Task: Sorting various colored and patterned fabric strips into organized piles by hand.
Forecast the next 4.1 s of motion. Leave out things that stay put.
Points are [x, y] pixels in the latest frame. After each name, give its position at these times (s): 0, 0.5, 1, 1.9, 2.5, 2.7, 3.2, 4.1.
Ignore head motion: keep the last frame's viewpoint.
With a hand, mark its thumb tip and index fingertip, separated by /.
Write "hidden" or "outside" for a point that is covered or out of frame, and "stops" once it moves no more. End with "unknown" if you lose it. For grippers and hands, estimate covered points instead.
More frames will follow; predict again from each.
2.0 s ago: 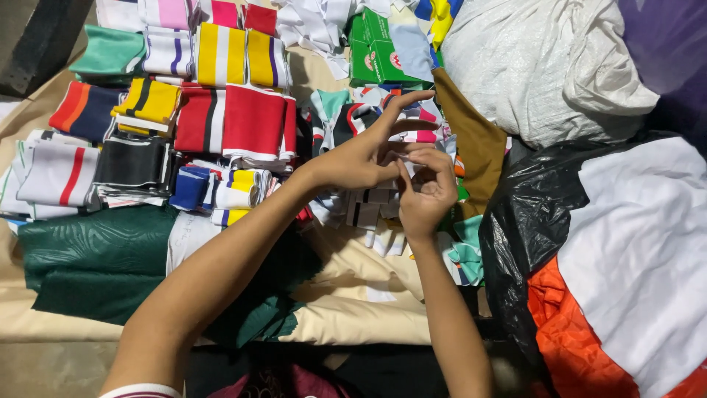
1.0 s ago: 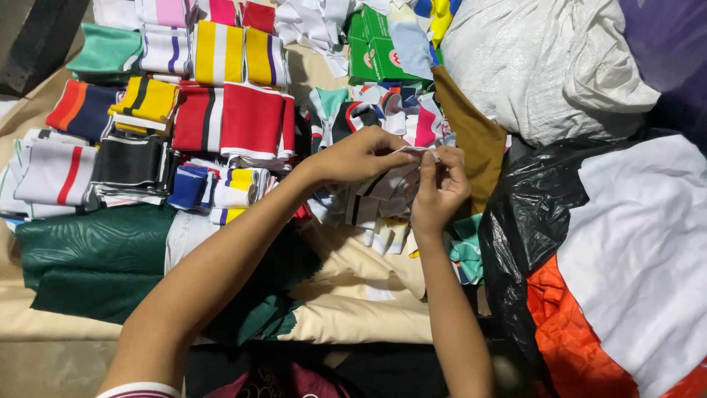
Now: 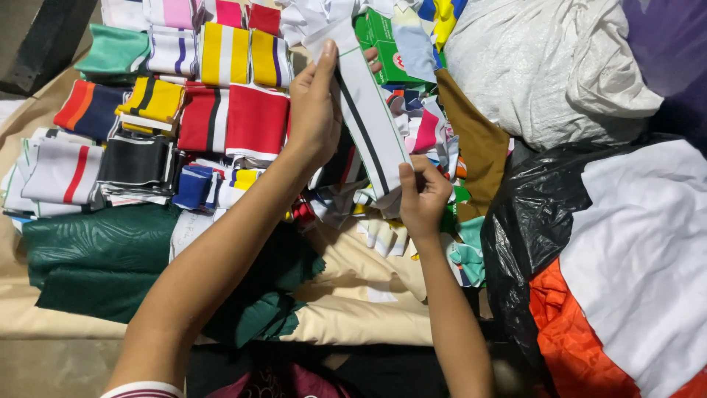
white fabric strip with black stripe: [366, 116] [339, 109] [317, 95] [401, 147] [402, 152] [401, 154] [404, 146] [405, 145]
left hand: [335, 51]/[362, 52] [285, 29]/[316, 23] [232, 16]/[261, 4] [391, 148]/[410, 133] [391, 168]/[407, 134] [395, 172]/[407, 130] [394, 151]/[393, 131] [383, 158]/[374, 148]
right hand: [397, 168]/[400, 177] [379, 173]/[389, 173] [403, 158]/[397, 171] [415, 153]/[414, 148] [410, 149]/[408, 153] [408, 150]/[411, 149] [414, 152]/[423, 142] [438, 148]/[442, 143]

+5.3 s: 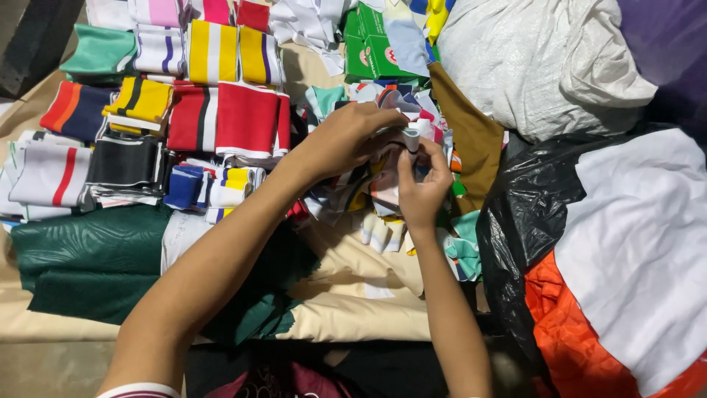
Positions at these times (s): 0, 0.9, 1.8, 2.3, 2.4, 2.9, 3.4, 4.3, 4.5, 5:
white fabric strip with black stripe: [410, 135] [412, 123] [71, 174] [60, 175] [56, 171] [52, 177] [54, 165] stops
heap of mixed fabric scraps: [377, 172] [377, 172] [377, 172] [377, 172] [377, 172] [377, 172] [377, 172] [379, 155] [378, 154] [372, 165]
left hand: [390, 137]/[403, 126] [388, 135]/[387, 121] [385, 118]/[386, 119] [383, 116]/[386, 113] [383, 117]/[386, 113] [388, 125]/[384, 122] [376, 170]/[381, 123] [372, 139]/[371, 121] [363, 142]/[372, 117] [390, 138]/[387, 124]
right hand: [406, 148]/[409, 144] [414, 139]/[417, 136] [64, 168]/[65, 147] [54, 166]/[55, 151] [51, 162]/[53, 146] [48, 173]/[37, 146] [159, 195]/[154, 166] [404, 162]/[410, 131] [411, 147]/[430, 133] [390, 156]/[385, 147]

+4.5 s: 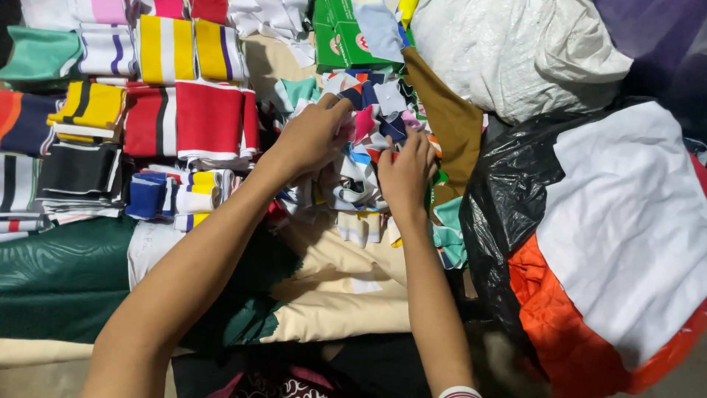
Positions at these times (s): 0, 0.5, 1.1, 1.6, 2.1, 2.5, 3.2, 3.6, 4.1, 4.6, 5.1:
orange fabric strip: hidden hidden hidden hidden [389, 121] [384, 122] [380, 125] [377, 122] [382, 133] [379, 139] [389, 136]
brown cloth piece: [450, 122] [450, 122] [450, 122] [448, 112] [414, 91] [403, 92] [446, 116] stops
heap of mixed fabric scraps: [357, 149] [349, 161] [356, 156] [349, 154] [342, 171] stops
left hand: [341, 137]/[349, 111] [366, 132]/[364, 117] [353, 141]/[360, 113] [354, 144]/[361, 116] [395, 141]/[396, 119] [383, 123]/[377, 98] [375, 115]/[381, 106] [378, 130]/[378, 123] [364, 129]/[388, 111] [379, 125]/[376, 119] [363, 135]/[376, 117]
right hand: [391, 140]/[409, 124] [369, 151]/[362, 142] [422, 144]/[432, 132] [427, 152]/[444, 140] [404, 125]/[406, 117] [399, 126]/[400, 116] [382, 136]/[389, 113] [395, 134]/[387, 129] [401, 131]/[396, 122] [369, 149]/[399, 109] [429, 128]/[422, 111]

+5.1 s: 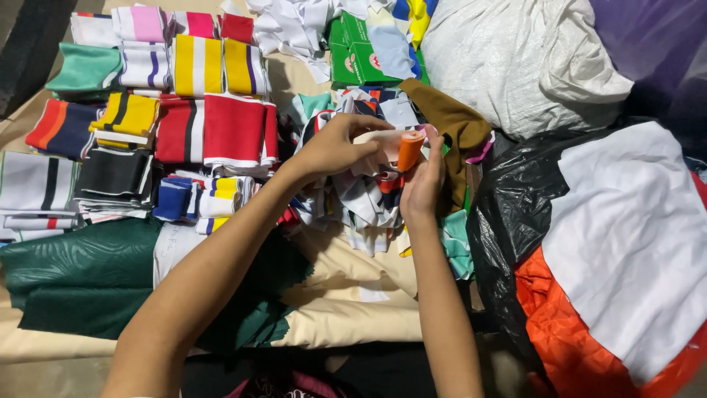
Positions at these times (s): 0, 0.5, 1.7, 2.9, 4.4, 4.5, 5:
orange fabric strip: [400, 148] [396, 135] [401, 152] [390, 158] [386, 177] [384, 178] [376, 150]
left hand: [376, 147]/[388, 130] [365, 137]/[395, 106] [391, 151]/[389, 149] [391, 145]/[381, 150] [401, 155]/[402, 126] [398, 156]/[405, 131] [390, 120]/[392, 88]
right hand: [439, 142]/[431, 126] [427, 139]/[424, 129] [433, 144]/[415, 151] [386, 153]/[404, 134] [409, 159]/[417, 116] [402, 157]/[407, 120] [382, 162]/[380, 149]

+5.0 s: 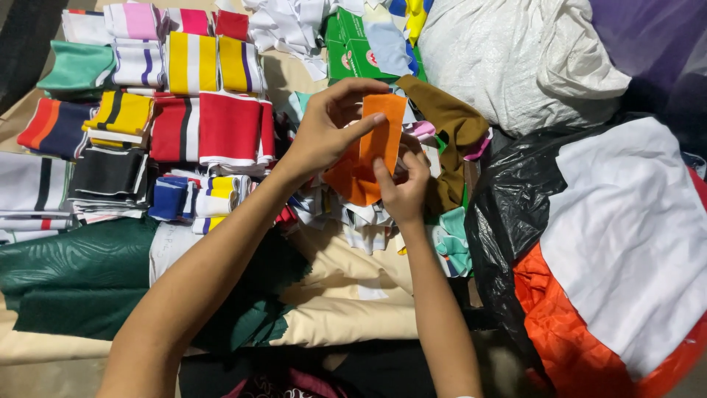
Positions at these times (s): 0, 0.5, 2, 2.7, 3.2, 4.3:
orange fabric strip: [373, 149] [371, 143] [376, 114] [345, 105] [369, 107] [402, 123]
left hand: [387, 119]/[388, 87] [374, 111]/[360, 51] [353, 83]/[361, 108] [331, 72]/[345, 51] [369, 116]/[383, 69] [376, 155]/[369, 146]
right hand: [379, 161]/[378, 148] [393, 149]/[392, 138] [413, 131]/[415, 135] [351, 192]/[351, 179] [350, 166]/[369, 162] [458, 138]/[455, 123]

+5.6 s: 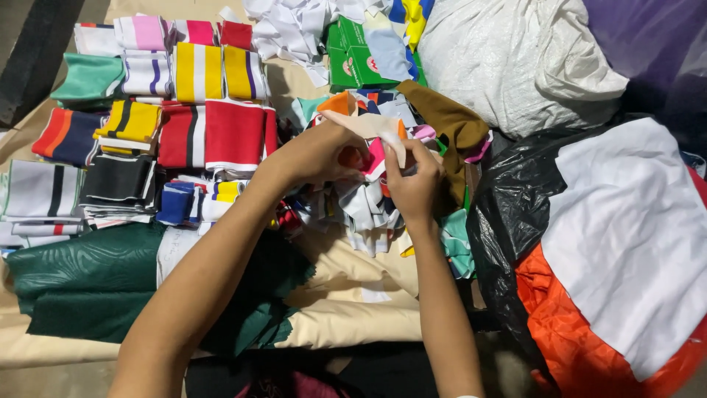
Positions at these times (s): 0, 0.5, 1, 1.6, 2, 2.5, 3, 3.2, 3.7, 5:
orange fabric strip: [373, 126] [381, 135] [380, 132] [382, 145] [381, 140] [379, 142] [377, 149] [377, 148] [376, 147] [462, 118]
left hand: [357, 182]/[363, 161] [378, 139]/[381, 109] [387, 143]/[385, 125] [385, 155]/[397, 127] [388, 147]/[393, 127] [392, 147]/[392, 123] [390, 140]/[393, 128] [389, 137]/[397, 127] [388, 139]/[394, 130] [469, 113]/[468, 108]
right hand: [387, 150]/[396, 150] [401, 140]/[400, 133] [399, 153]/[395, 142] [409, 144]/[397, 141] [415, 143]/[395, 143] [401, 152]/[389, 148] [397, 150]/[386, 140] [398, 146]/[391, 141] [395, 148]/[396, 143] [369, 170]/[389, 142]

